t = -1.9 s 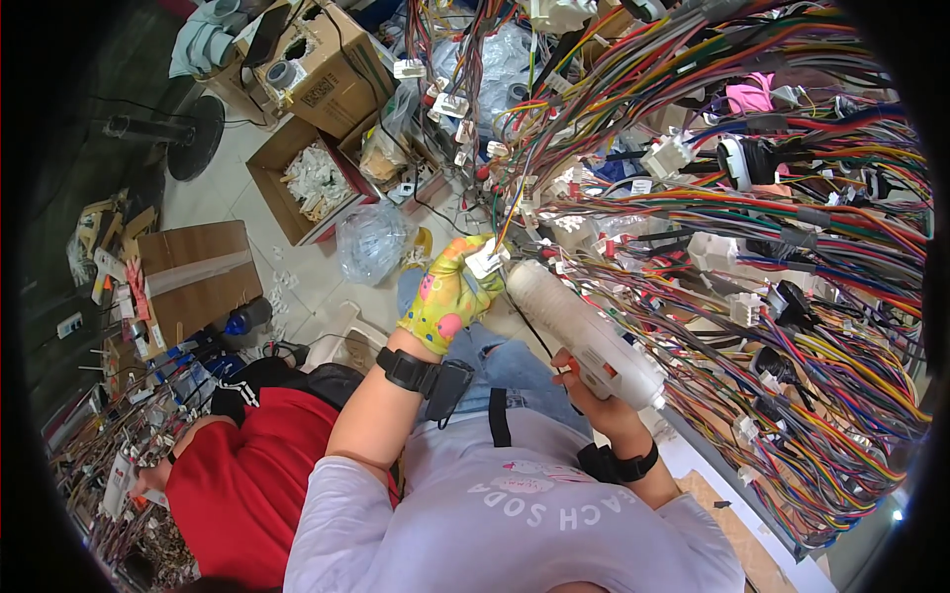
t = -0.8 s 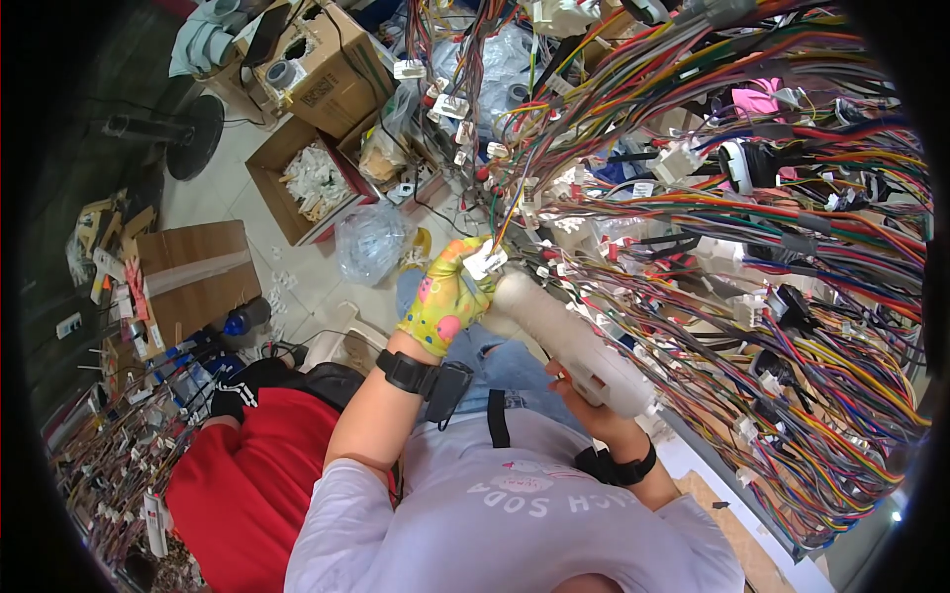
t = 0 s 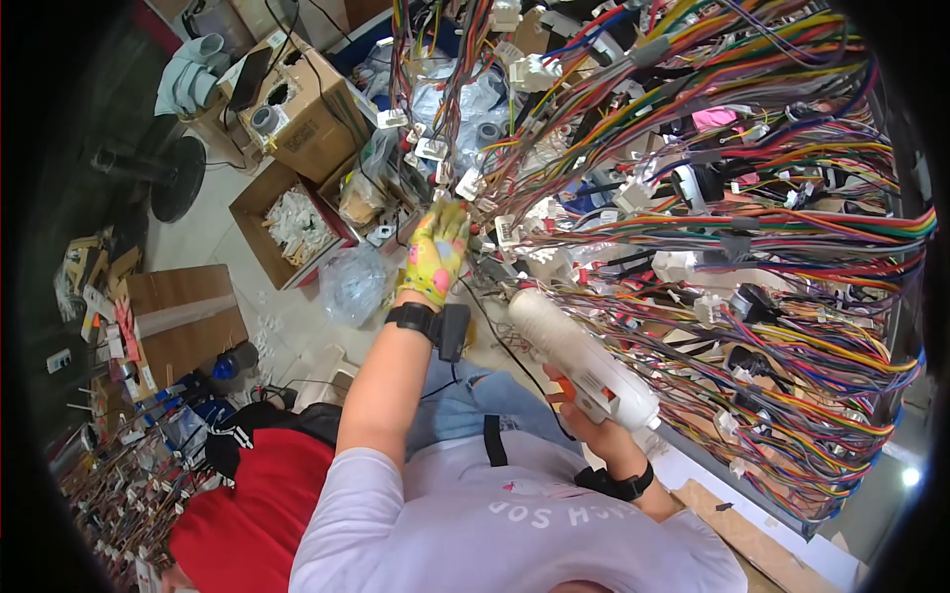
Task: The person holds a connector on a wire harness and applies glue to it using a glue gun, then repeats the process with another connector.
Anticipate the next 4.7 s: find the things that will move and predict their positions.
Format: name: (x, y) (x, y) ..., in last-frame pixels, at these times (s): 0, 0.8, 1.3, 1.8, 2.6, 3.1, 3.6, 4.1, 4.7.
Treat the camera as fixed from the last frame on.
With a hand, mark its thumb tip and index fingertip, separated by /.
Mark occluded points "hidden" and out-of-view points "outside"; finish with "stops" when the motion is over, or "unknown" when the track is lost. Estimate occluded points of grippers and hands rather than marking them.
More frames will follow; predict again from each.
white glue gun: (583, 359) (577, 379) (569, 392) (577, 388) (582, 386) stops
white connector on colored wires: (506, 230) (488, 314) (491, 320) (499, 318) (502, 313) (497, 308) stops
left hand: (435, 211)/(444, 201) (476, 319)/(483, 297) (480, 330)/(485, 303) (489, 327)/(496, 300) (490, 324)/(495, 293) (482, 320)/(489, 289) stops
right hand: (562, 406)/(567, 362) (574, 425)/(573, 386) (561, 432)/(560, 397) (567, 431)/(569, 391) (567, 424)/(571, 389) (568, 423)/(566, 397) stops

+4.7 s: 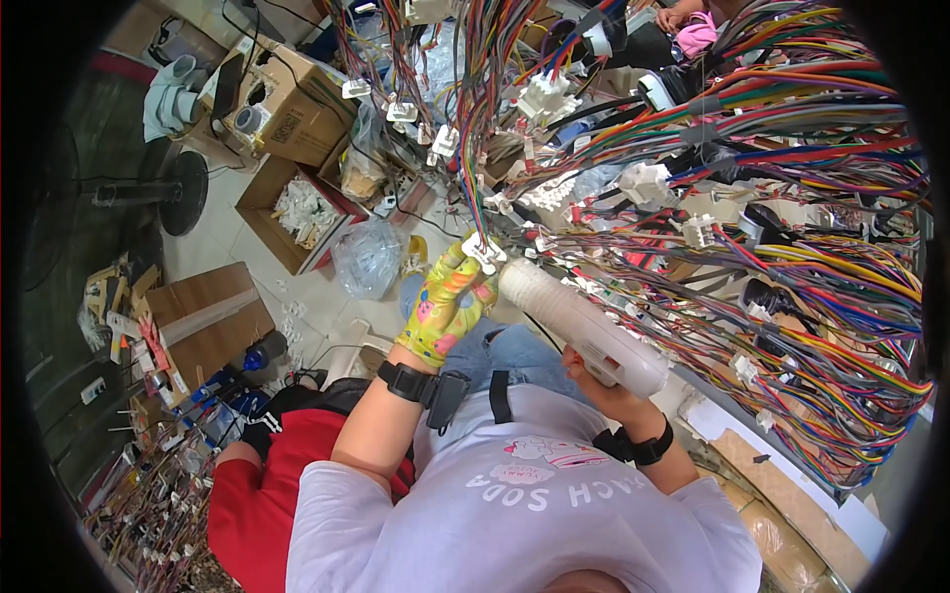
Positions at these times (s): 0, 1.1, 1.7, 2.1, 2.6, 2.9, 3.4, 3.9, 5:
white glue gun: (583, 328) (581, 329) (579, 329) (580, 329) (581, 331) (583, 332) (580, 332) (584, 331) (564, 317)
left hand: (468, 264)/(476, 236) (473, 274)/(469, 240) (475, 278)/(471, 240) (470, 278)/(465, 240) (471, 273)/(467, 237) (466, 272)/(466, 235) (464, 273)/(465, 239) (454, 261)/(466, 240) (459, 243)/(479, 234)
right hand: (573, 370)/(571, 346) (571, 370)/(569, 343) (568, 371)/(566, 349) (569, 374)/(564, 353) (573, 372)/(573, 361) (571, 375)/(569, 349) (573, 373)/(569, 355) (576, 376)/(571, 350) (561, 364)/(558, 329)

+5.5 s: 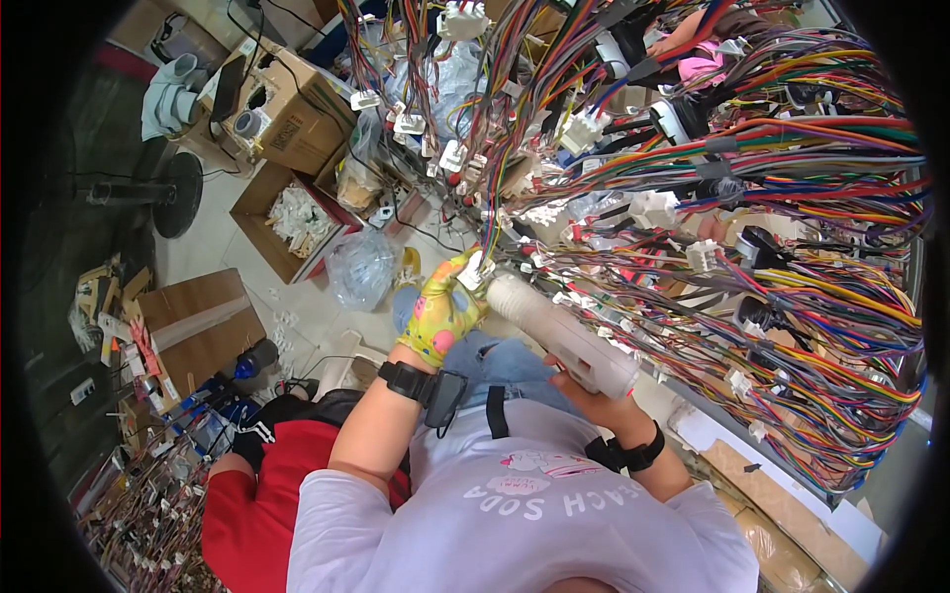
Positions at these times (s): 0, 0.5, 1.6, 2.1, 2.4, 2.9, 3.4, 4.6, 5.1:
white glue gun: (563, 335) (567, 333) (569, 332) (571, 333) (564, 339) (563, 338) (561, 342) (611, 355) (561, 340)
left hand: (457, 260)/(476, 252) (453, 259)/(476, 253) (455, 260)/(479, 255) (456, 262)/(478, 256) (455, 259)/(477, 253) (455, 258)/(476, 252) (453, 255)/(472, 250) (436, 233)/(442, 237) (395, 256)/(402, 260)
right hand: (557, 381)/(556, 346) (562, 378)/(560, 344) (565, 377)/(563, 344) (566, 378)/(564, 345) (564, 381)/(561, 350) (563, 382)/(559, 351) (565, 386)/(557, 353) (608, 415)/(602, 391) (565, 406)/(573, 359)

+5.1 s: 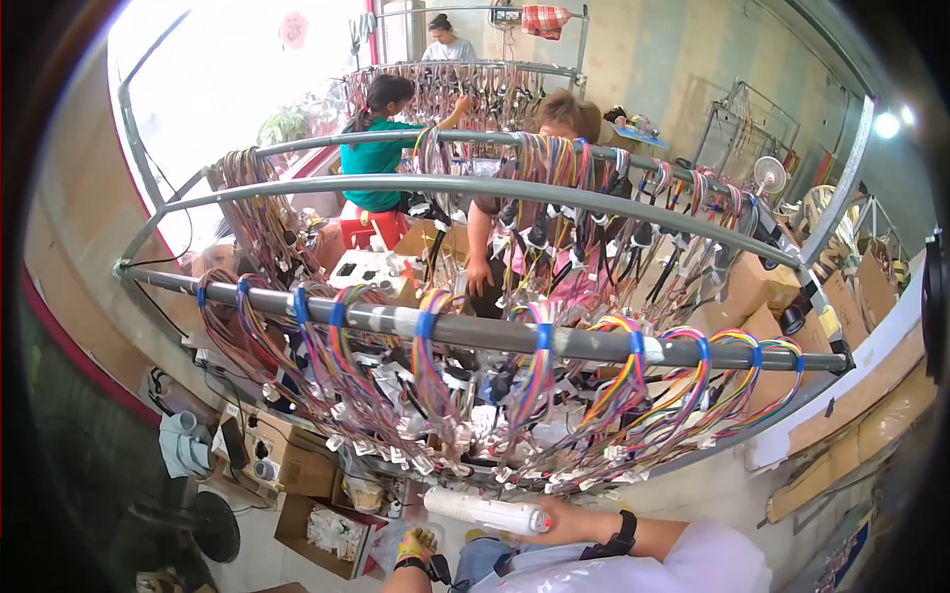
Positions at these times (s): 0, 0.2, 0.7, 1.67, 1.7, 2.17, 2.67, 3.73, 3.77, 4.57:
white glue gun: (487, 511) (464, 514) (423, 516) (487, 537) (491, 536) (526, 549) (527, 544) (588, 501) stops
left hand: (413, 528)/(420, 528) (397, 544)/(404, 545) (392, 548)/(397, 550) (408, 561)/(414, 559) (411, 560)/(418, 557) (444, 559)/(452, 556) (440, 561)/(436, 558) (462, 458)/(468, 445) (464, 457)/(471, 444) (439, 461)/(443, 450)
right hand: (516, 541)/(504, 516) (497, 543)/(482, 516) (458, 544)/(439, 519) (533, 549)/(503, 528) (537, 551)/(506, 531) (566, 563)/(537, 542) (560, 565)/(546, 546) (592, 537)/(586, 519) (592, 537)/(586, 519) (602, 533)/(596, 520)

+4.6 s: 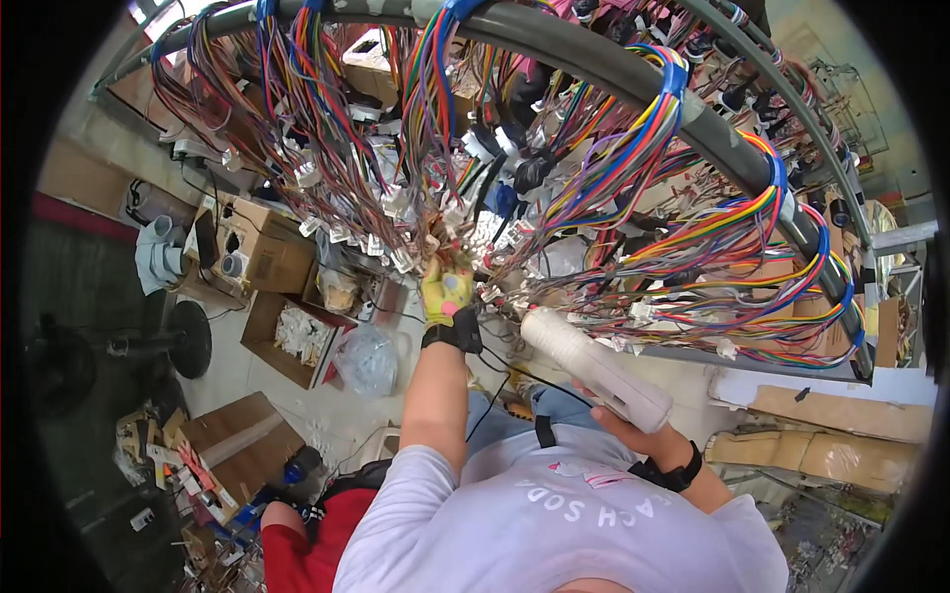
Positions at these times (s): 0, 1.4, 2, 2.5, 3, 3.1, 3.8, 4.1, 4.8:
white glue gun: (595, 369) (577, 373) (573, 376) (564, 364) (514, 375) (512, 373) (525, 375) stops
white connector on colored wires: hidden hidden hidden (409, 410) (434, 354) (439, 353) (449, 351) stops
left hand: (430, 259)/(437, 247) (428, 294)/(419, 286) (418, 335)/(413, 320) (416, 424)/(419, 383) (428, 362)/(432, 350) (435, 362)/(440, 350) (443, 357)/(443, 342) stops
right hand: (595, 409)/(595, 391) (589, 417)/(585, 395) (584, 418)/(581, 396) (570, 410)/(563, 385) (533, 411)/(525, 383) (529, 407)/(520, 381) (538, 407)/(529, 390) stops

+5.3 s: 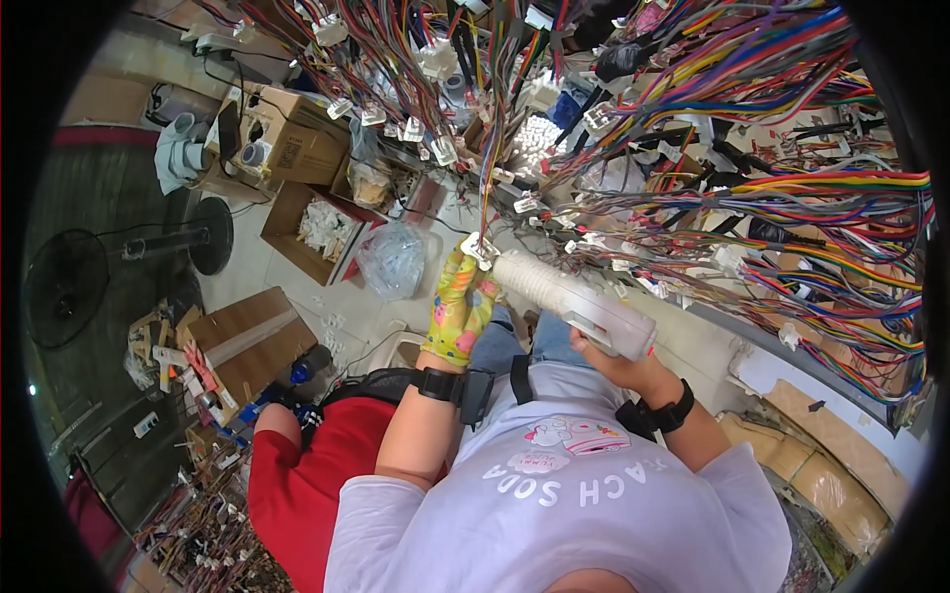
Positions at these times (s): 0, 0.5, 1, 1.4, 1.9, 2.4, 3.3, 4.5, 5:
left hand: (470, 259)/(472, 240) (467, 258)/(469, 241) (468, 259)/(470, 242) (466, 261)/(468, 244) (458, 256)/(469, 244) (454, 258)/(472, 243) stops

